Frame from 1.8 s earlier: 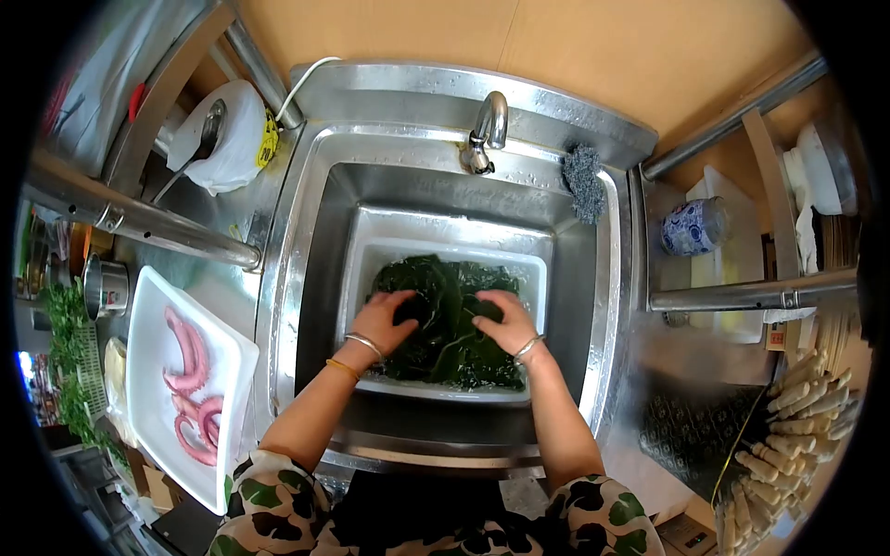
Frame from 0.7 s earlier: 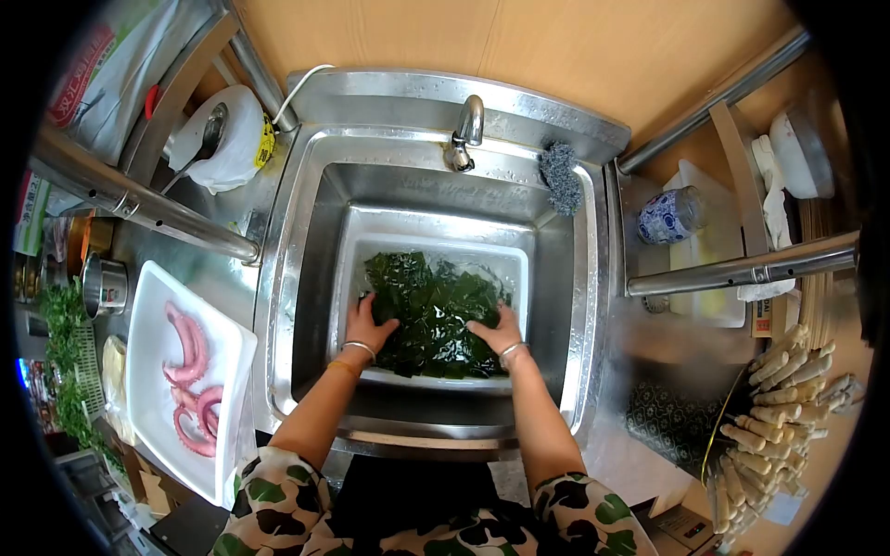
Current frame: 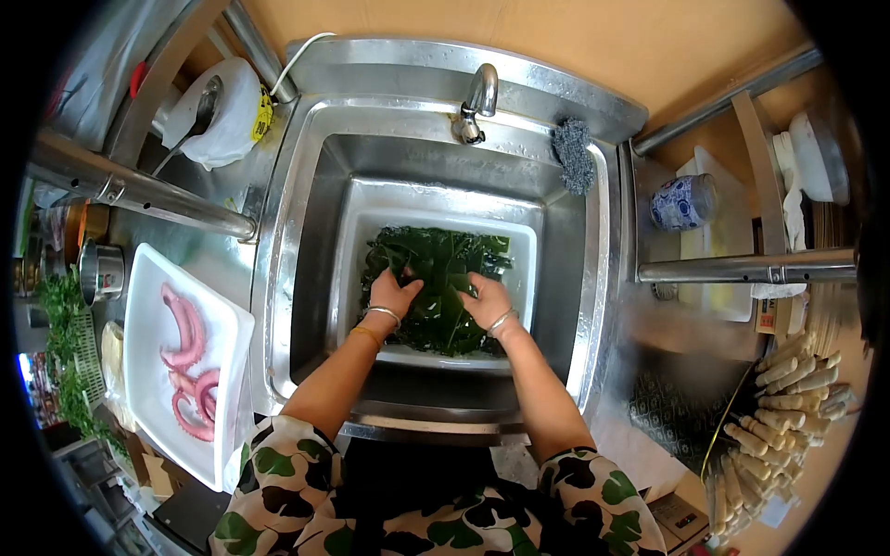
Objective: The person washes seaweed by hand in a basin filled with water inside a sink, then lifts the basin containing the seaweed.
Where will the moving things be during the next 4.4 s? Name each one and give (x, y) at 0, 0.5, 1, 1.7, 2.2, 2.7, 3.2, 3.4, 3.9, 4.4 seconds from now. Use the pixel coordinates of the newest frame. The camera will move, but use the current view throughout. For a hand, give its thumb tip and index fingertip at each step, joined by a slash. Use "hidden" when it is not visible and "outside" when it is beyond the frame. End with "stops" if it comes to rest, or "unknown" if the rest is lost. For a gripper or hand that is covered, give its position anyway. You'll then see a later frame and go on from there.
left hand: (418, 285)/(408, 270) (421, 311)/(404, 284) (412, 284)/(402, 275) (411, 288)/(409, 272) (399, 308)/(391, 272) (431, 308)/(419, 296) (433, 288)/(429, 283) (450, 305)/(448, 297) (385, 275)/(377, 261) (437, 256)/(417, 233)
right hand: (461, 297)/(463, 277) (449, 304)/(475, 268) (474, 281)/(481, 274) (467, 285)/(472, 278) (489, 302)/(497, 275) (452, 315)/(460, 304) (452, 333)/(461, 330) (457, 331)/(464, 324) (488, 302)/(484, 300) (439, 259)/(452, 239)

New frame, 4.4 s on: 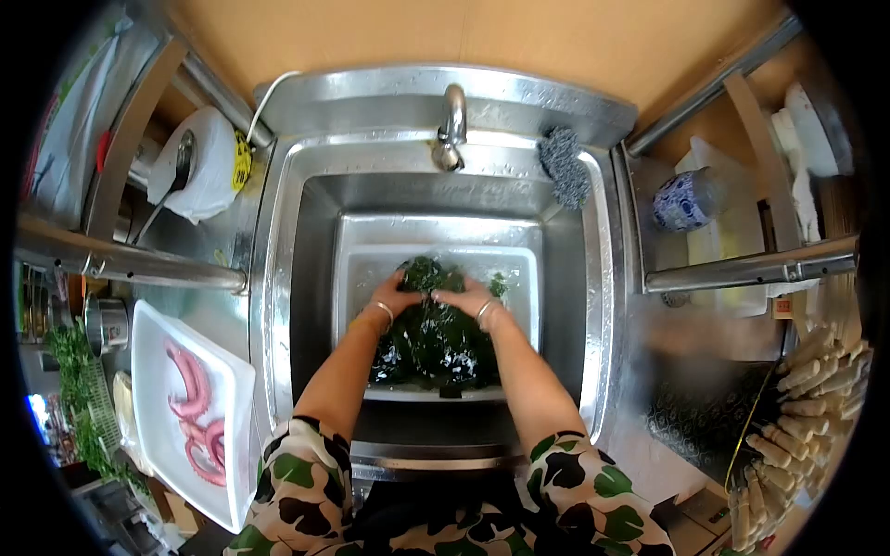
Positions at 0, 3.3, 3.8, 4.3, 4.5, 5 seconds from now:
pile of green seaweed: (432, 328) hidden hidden (417, 350) stops

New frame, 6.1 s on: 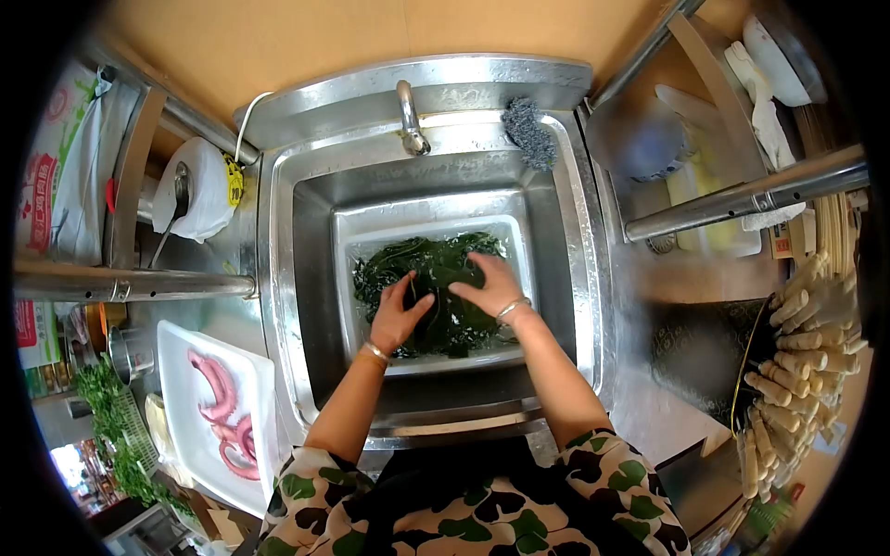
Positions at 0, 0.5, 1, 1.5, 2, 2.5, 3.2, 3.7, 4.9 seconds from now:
white plastic basin: (437, 293) (425, 293) (431, 294) (435, 296) (439, 298) (443, 298) (449, 299) (455, 303) (431, 302)
left hand: (424, 302)/(411, 283) (356, 318)/(349, 309) (359, 325)/(359, 315) (364, 331)/(364, 317) (368, 334)/(368, 319) (374, 339)/(375, 322) (392, 342)/(392, 325) (401, 346)/(402, 320) (371, 351)/(371, 324)
right hand: (455, 288)/(472, 259) (454, 264)/(485, 230) (458, 274)/(487, 248) (456, 276)/(478, 260) (458, 278)/(481, 259) (458, 279)/(474, 261) (458, 276)/(475, 264) (458, 274)/(470, 267) (488, 244)/(490, 238)

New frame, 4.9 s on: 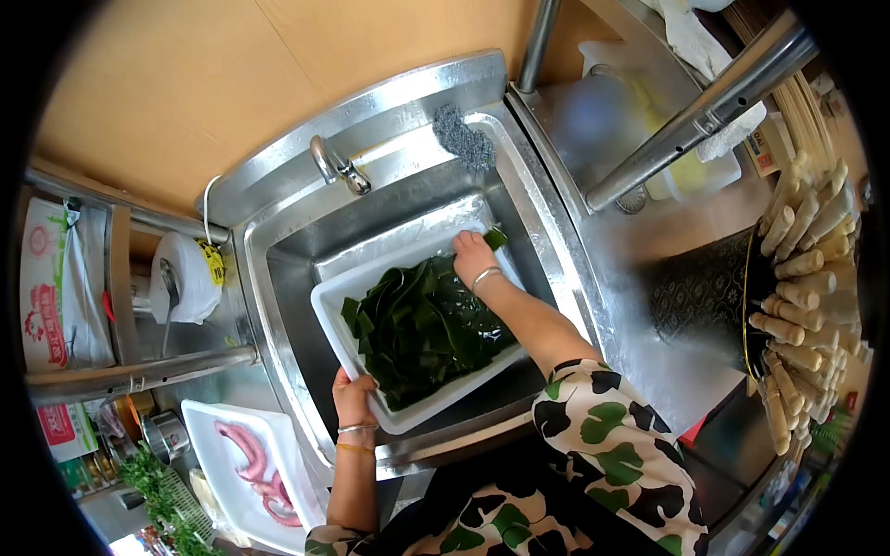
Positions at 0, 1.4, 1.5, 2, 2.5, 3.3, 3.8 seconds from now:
white plastic basin: (420, 325) (440, 324) (440, 325) (429, 325) (430, 323) (426, 318) (419, 323)
left hand: (372, 384)/(366, 360) (398, 375)/(389, 349) (400, 376)/(390, 349) (383, 387)/(375, 355) (382, 381)/(375, 350) (369, 382)/(362, 353) (366, 380)/(359, 356)
right hand: (463, 256)/(464, 249) (450, 279)/(458, 275) (450, 280)/(457, 274) (464, 279)/(469, 255) (444, 292)/(464, 274) (438, 289)/(452, 271) (423, 279)/(443, 259)

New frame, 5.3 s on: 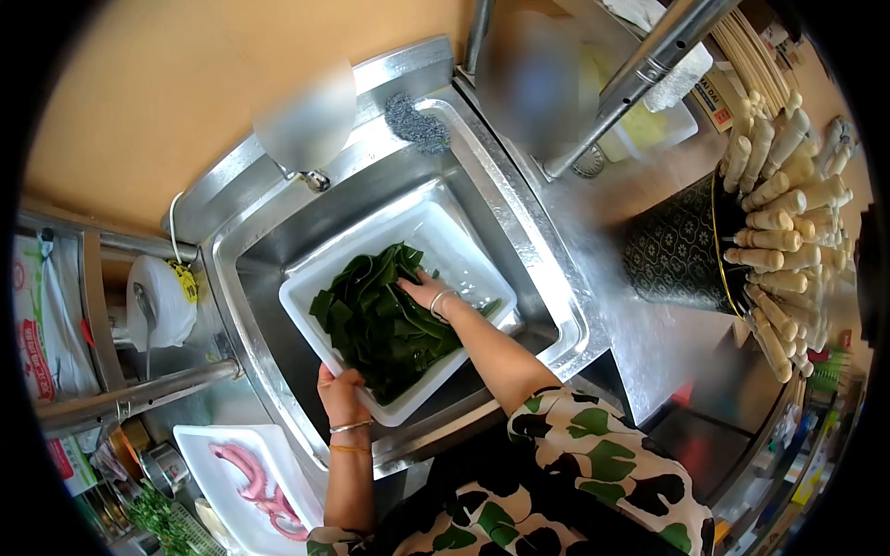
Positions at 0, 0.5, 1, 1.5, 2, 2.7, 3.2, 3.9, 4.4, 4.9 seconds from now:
white plastic basin: (396, 310) (418, 316) (397, 331) (454, 354) (418, 363) (424, 398) (456, 389) (476, 388) (447, 336) (428, 315)
pile of green seaweed: (381, 321) (373, 323) (350, 336) (367, 342) (343, 341) (349, 361) (359, 345) (369, 342) (415, 337) (441, 317)
left hand: (357, 373)/(348, 351) (375, 374)/(361, 347) (348, 393)/(325, 348) (390, 445)/(346, 383) (358, 448)/(323, 394) (380, 468)/(355, 437) (418, 463)/(401, 435) (442, 463)/(430, 436) (378, 404)/(358, 380) (361, 397)/(348, 365)
right hand: (396, 280)/(416, 270) (392, 285)/(402, 284) (373, 298)/(375, 304) (391, 299)/(385, 298) (373, 303)/(359, 301) (372, 316)/(368, 315) (393, 296)/(383, 298) (403, 292)/(389, 292) (433, 288)/(432, 279) (480, 293)/(501, 272)

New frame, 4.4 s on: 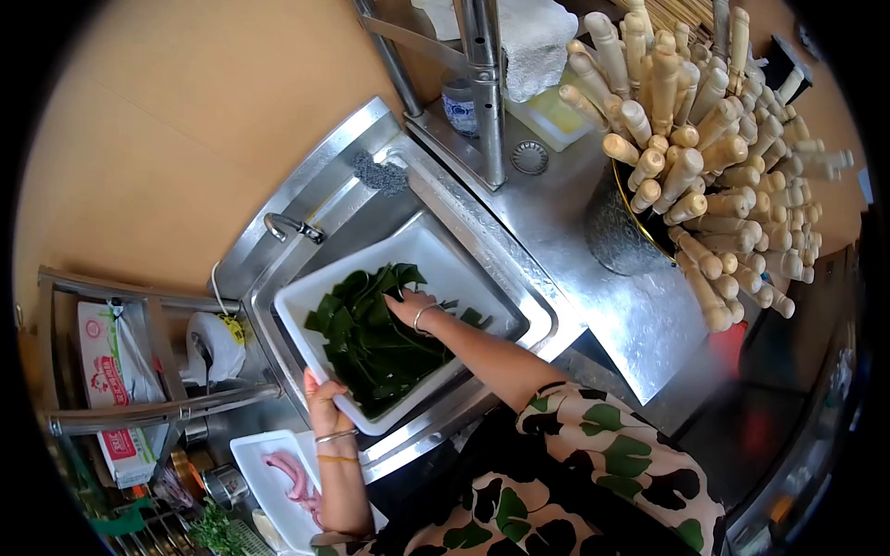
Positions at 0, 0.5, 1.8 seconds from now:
white plastic basin: (392, 329) (406, 322) (581, 442)
pile of green seaweed: (378, 336) (418, 321) (582, 443)
left hand: (343, 387)/(325, 368) (357, 395)/(347, 371) (456, 472)/(463, 439)
right hand: (378, 294)/(391, 290) (451, 296)/(472, 273) (673, 426)/(673, 421)

